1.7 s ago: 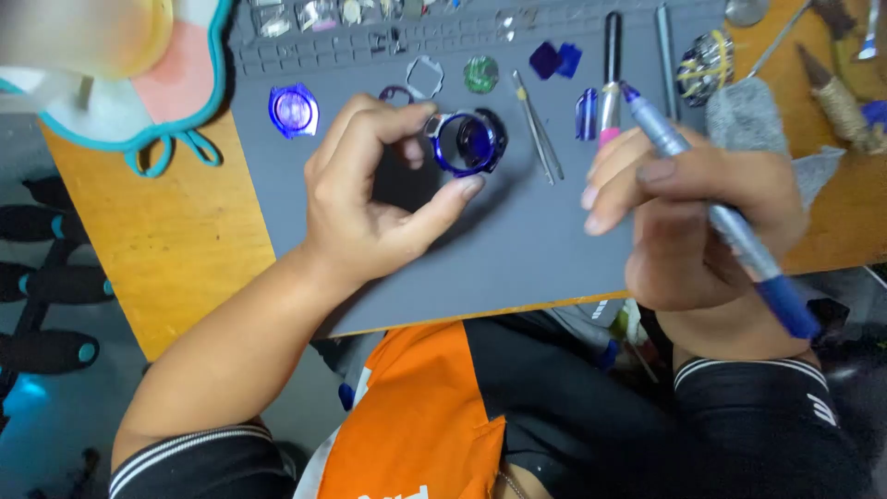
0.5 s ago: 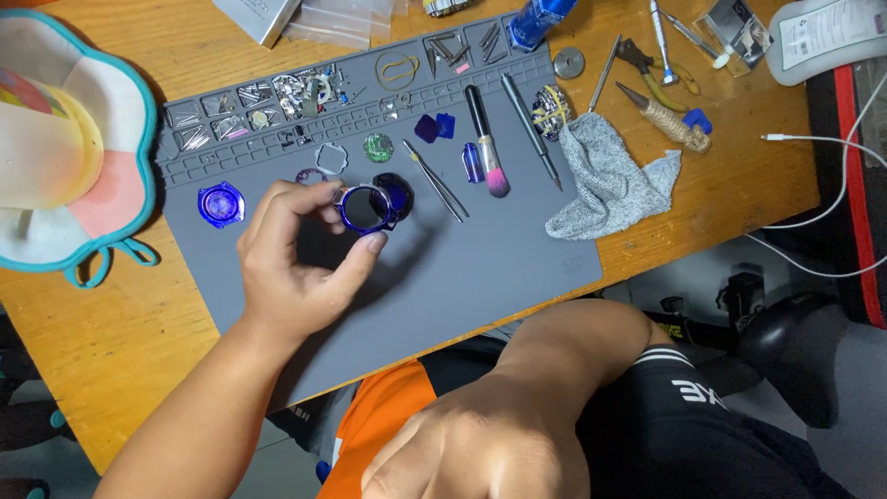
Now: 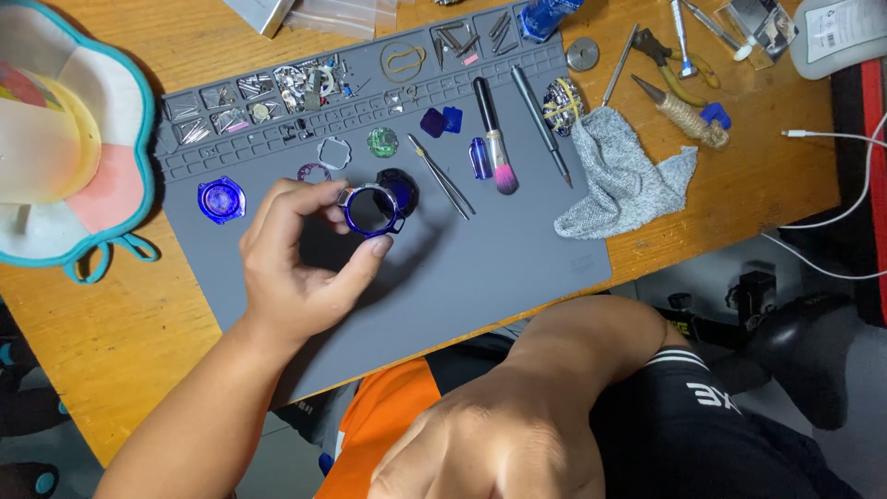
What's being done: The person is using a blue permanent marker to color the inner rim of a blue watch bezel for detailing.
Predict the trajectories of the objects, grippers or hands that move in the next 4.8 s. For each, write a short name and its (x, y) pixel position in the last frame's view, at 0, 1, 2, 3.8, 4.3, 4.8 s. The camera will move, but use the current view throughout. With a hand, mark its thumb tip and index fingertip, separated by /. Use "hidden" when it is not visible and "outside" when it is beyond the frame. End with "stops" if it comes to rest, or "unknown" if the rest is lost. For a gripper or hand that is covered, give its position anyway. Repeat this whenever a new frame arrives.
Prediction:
blue permanent marker: hidden (477, 272) (468, 275) (672, 421) (647, 443) (473, 270)
blue and silver watch bezel: (370, 211) (344, 214) (360, 215) (363, 221) (380, 224) (322, 198)
left hand: (383, 235)/(342, 191) (333, 241)/(338, 173) (349, 241)/(352, 179) (363, 247)/(332, 188) (382, 250)/(350, 189) (333, 224)/(292, 168)
right hand: outside (445, 295)/(431, 255) (428, 292)/(418, 248) (734, 328)/(740, 345) (707, 340)/(694, 336) (442, 284)/(431, 245)

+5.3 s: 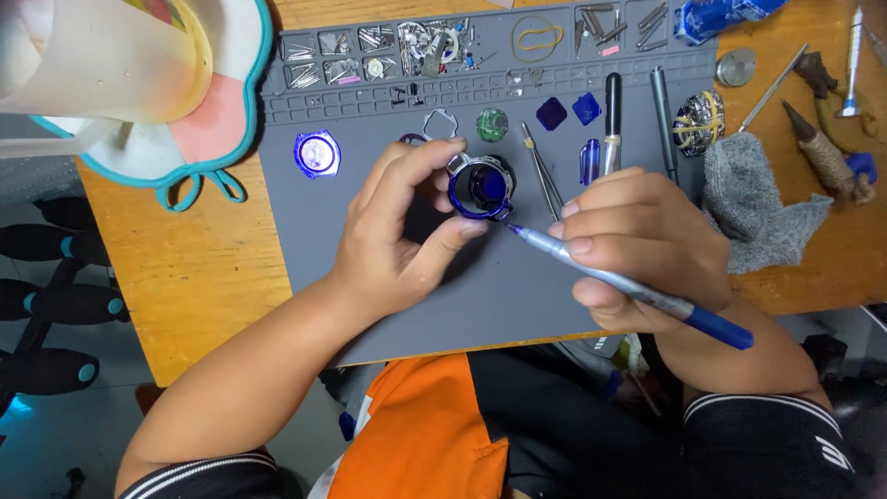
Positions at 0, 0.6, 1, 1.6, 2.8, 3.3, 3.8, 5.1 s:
blue permanent marker: (631, 287) (651, 289) (647, 292) (655, 282) (651, 295) (649, 290) (647, 293) (665, 288)
blue and silver watch bezel: (480, 189) (494, 209) (497, 214) (500, 217) (500, 216) (500, 215) (502, 216) (503, 229)
left hand: (477, 217)/(456, 148) (480, 234)/(489, 163) (481, 241)/(496, 169) (488, 247)/(492, 175) (486, 243)/(491, 171) (487, 240)/(488, 171) (490, 241)/(491, 172) (486, 252)/(498, 181)
right hand: (585, 287)/(576, 246) (604, 303)/(596, 258) (596, 306)/(595, 260) (604, 282)/(606, 246) (597, 296)/(598, 255) (586, 291)/(592, 248) (584, 290)/(590, 247) (607, 290)/(603, 252)

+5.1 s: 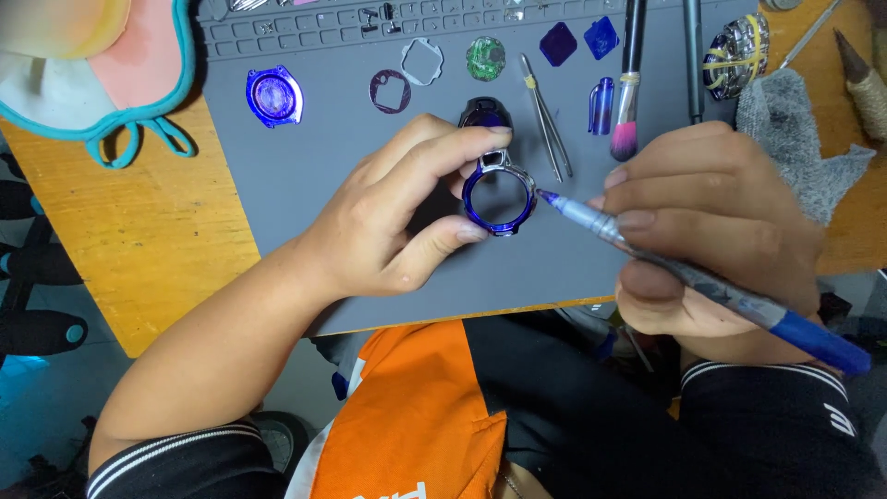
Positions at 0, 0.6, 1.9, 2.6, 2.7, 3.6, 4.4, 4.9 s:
blue permanent marker: (704, 280) (723, 279) (634, 258) (597, 227) (593, 224) (583, 256) (690, 238) (671, 299)
blue and silver watch bezel: (499, 198) (499, 201) (504, 267) (511, 199) (510, 199) (511, 208) (500, 183) (487, 169)
left hand: (477, 226)/(494, 136) (477, 229)/(498, 140) (469, 292)/(524, 224) (483, 225)/(504, 183) (489, 223)/(503, 184) (497, 247)/(516, 194) (497, 237)/(486, 141) (497, 228)/(469, 130)
right hand: (628, 280)/(625, 230) (655, 286)/(638, 233) (548, 273)/(571, 269) (552, 210)/(544, 231) (541, 197)/(538, 230) (539, 216)/(528, 251) (619, 243)/(630, 234) (602, 296)/(594, 240)

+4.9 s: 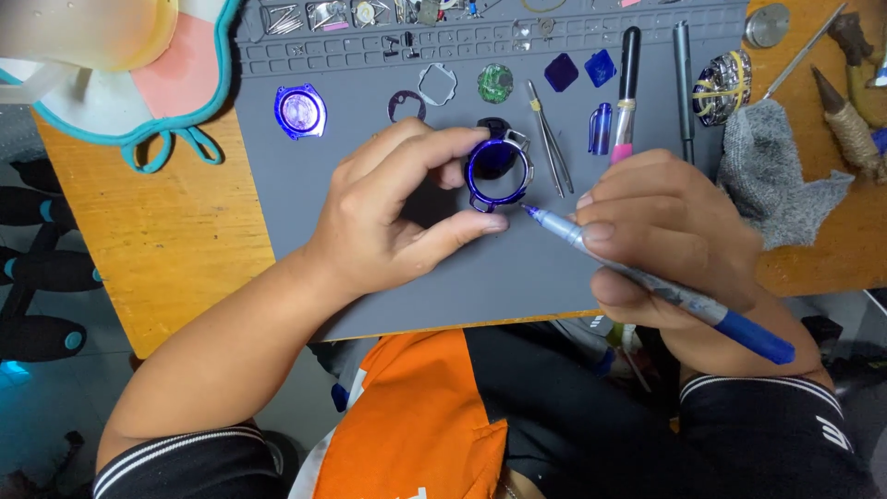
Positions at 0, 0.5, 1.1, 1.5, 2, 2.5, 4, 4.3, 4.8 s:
blue permanent marker: (660, 284) (672, 285) (695, 257) (684, 260) (652, 267) (646, 264) (663, 276) (668, 270) (662, 278)
blue and silver watch bezel: (498, 172) (499, 174) (497, 171) (491, 161) (478, 162) (482, 166) (490, 174) stops
left hand: (505, 224)/(482, 136) (504, 226)/(482, 141) (505, 227)/(479, 142) (501, 216)/(466, 136) (502, 220)/(446, 147) (505, 228)/(451, 153) (508, 233)/(463, 153) (502, 225)/(464, 148) (503, 222)/(471, 145)
right hand: (599, 282)/(592, 233) (618, 274)/(600, 226) (650, 224)/(637, 214) (633, 262)/(616, 206) (603, 261)/(593, 218) (595, 261)/(586, 218) (612, 275)/(600, 219) (615, 270)/(606, 214) (616, 280)/(604, 226)

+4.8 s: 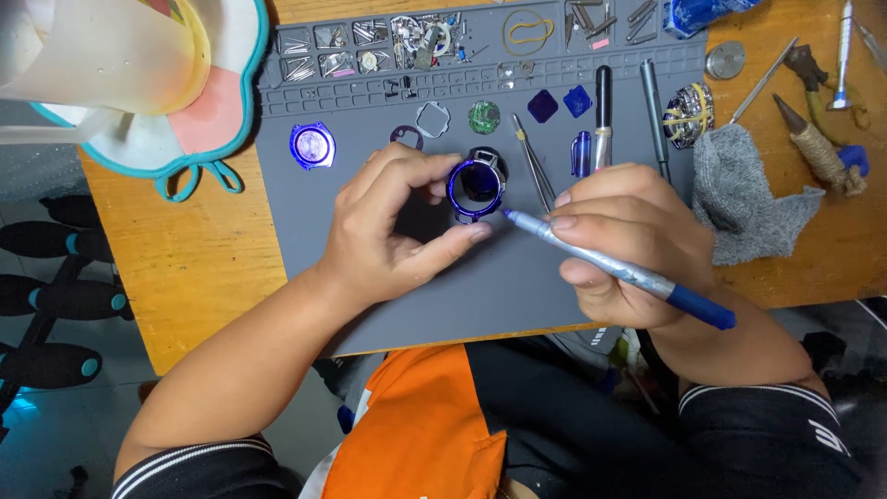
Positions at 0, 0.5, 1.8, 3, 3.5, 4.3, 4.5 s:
blue permanent marker: (618, 266) (616, 273) (645, 255) (625, 268) (622, 269) (625, 269) (631, 270)
left hand: (487, 227)/(456, 162) (487, 228)/(457, 162) (470, 220)/(471, 156) (466, 216)/(475, 160) (467, 217)/(474, 160) stops
right hand: (578, 269)/(569, 226) (581, 269)/(566, 233) (607, 266)/(582, 220) (576, 265)/(565, 226) (576, 266)/(563, 227) (579, 264)/(565, 227) (586, 262)/(575, 223)

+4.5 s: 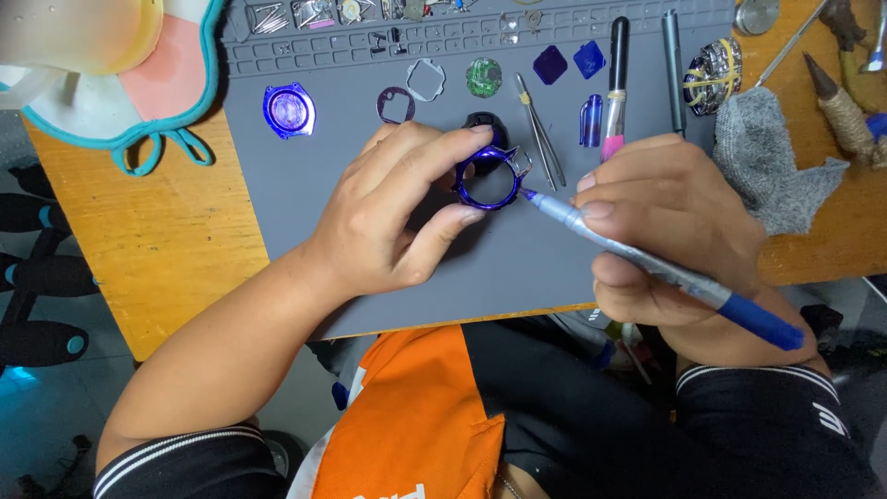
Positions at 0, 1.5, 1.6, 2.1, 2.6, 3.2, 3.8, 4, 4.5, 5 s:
blue permanent marker: (663, 266) (648, 267) (658, 256) (672, 276) (676, 274) (661, 290) (661, 282) (663, 288) (676, 281) (688, 276)
left hand: (473, 204)/(477, 137) (479, 209)/(480, 139) (479, 208)/(479, 140) (480, 212)/(479, 137) (481, 218)/(480, 140) stops
right hand: (609, 256)/(596, 209) (601, 259)/(590, 207) (607, 247)/(594, 201) (606, 271)/(592, 224) (618, 267)/(597, 220) (620, 286)/(596, 233) (608, 275)/(591, 226) (611, 275)/(592, 229) (623, 267)/(602, 223) (626, 261)/(606, 218)

